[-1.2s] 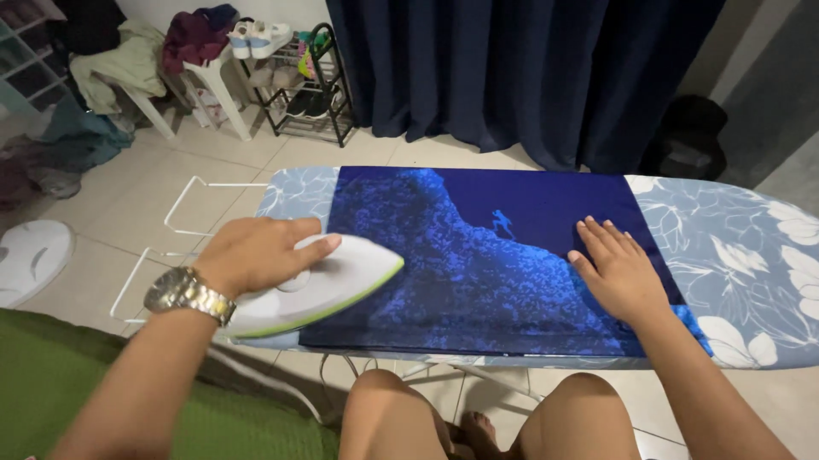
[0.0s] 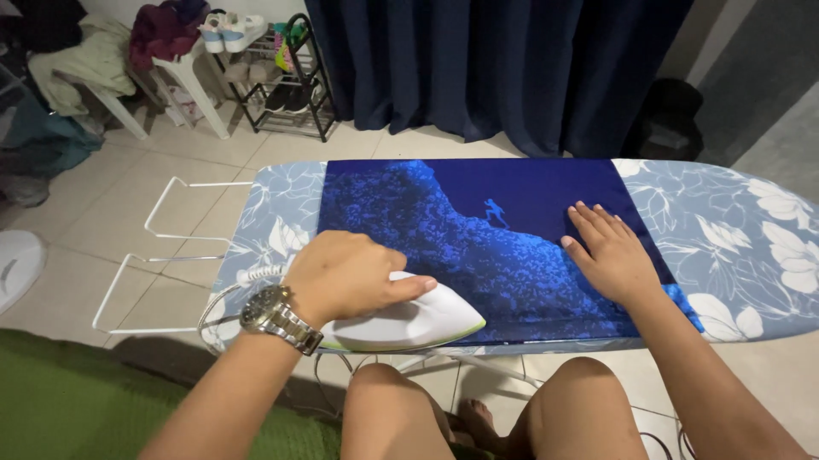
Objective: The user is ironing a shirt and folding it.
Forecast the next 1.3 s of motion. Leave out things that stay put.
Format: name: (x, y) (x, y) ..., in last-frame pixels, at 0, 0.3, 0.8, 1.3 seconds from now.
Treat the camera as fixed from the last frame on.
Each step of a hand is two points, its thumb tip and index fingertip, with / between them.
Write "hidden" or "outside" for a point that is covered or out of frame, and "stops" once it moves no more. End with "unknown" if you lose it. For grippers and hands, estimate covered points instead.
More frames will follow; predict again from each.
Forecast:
white and green clothes iron: (394, 313) (355, 307) (418, 308) (329, 284)
left hand: (428, 287)/(378, 292) (385, 273)/(340, 293) (458, 276)/(410, 280) (359, 231)/(322, 261)

